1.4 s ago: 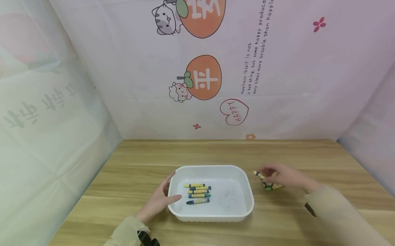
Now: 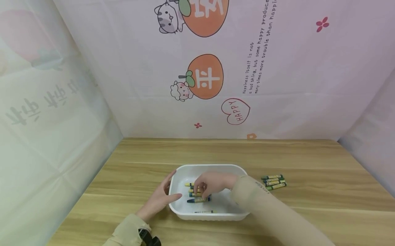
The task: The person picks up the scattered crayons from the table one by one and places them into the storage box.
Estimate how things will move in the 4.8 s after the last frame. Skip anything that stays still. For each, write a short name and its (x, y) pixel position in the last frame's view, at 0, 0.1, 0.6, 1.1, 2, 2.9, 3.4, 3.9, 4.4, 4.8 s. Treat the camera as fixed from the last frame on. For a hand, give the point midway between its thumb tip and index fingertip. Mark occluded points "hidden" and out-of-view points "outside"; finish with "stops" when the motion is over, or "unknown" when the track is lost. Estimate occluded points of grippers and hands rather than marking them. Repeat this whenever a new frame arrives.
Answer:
light green crayon: (276, 187) (276, 187) (276, 187) (276, 187) (276, 187) (277, 189) (278, 193) (276, 190) (254, 177) (231, 172)
right hand: (203, 196) (204, 194) (215, 183) (235, 182) (275, 184) (280, 191) (278, 195) (273, 190) (255, 178) (231, 173)

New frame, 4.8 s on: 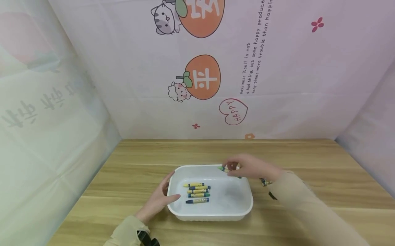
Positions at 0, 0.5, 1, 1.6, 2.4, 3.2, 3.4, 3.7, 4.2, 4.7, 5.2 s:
light green crayon: (229, 172) (202, 184) (200, 200) (201, 211) stops
yellow-green crayon: (272, 182) (272, 182) (272, 182) (272, 182) (272, 182) (272, 182) (272, 182) (272, 183) (276, 190) (274, 192) (265, 183)
right hand: (229, 172) (203, 185) (201, 197) (210, 183) (253, 176) (271, 182) (272, 184) (273, 186) (275, 192) (272, 193) (262, 181)

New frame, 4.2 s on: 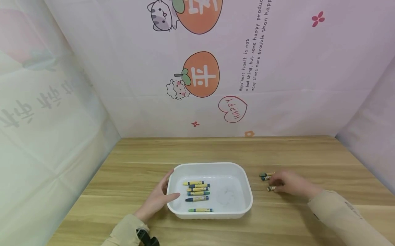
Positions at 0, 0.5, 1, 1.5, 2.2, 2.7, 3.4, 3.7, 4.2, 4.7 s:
yellow-green crayon: (276, 188) (274, 190) (264, 181) (226, 169) (201, 190) (203, 207) stops
right hand: (275, 190) (272, 191) (262, 179) (224, 168) (199, 191) (201, 190) (228, 170) (252, 167) (268, 177) (270, 180)

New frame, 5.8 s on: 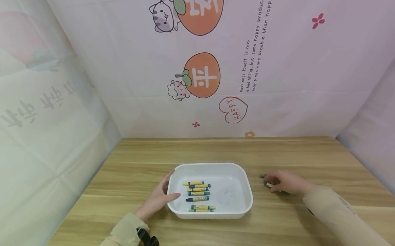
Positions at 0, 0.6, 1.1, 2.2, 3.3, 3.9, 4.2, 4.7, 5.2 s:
dark teal crayon: (276, 188) (250, 172) (210, 176) (205, 204) stops
dark green crayon: (268, 175) (268, 175) (268, 175) (268, 175) (268, 175) (269, 174) (267, 178) (262, 170) (218, 177)
right hand: (270, 187) (245, 169) (206, 177) (211, 183) (267, 167) (268, 178) (267, 180) (260, 168) (218, 177)

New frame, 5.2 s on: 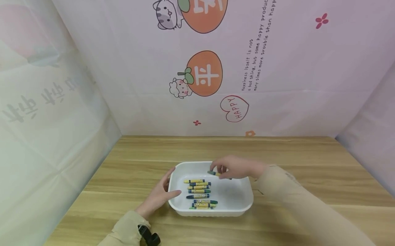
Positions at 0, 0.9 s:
dark green crayon: (219, 175) (215, 190)

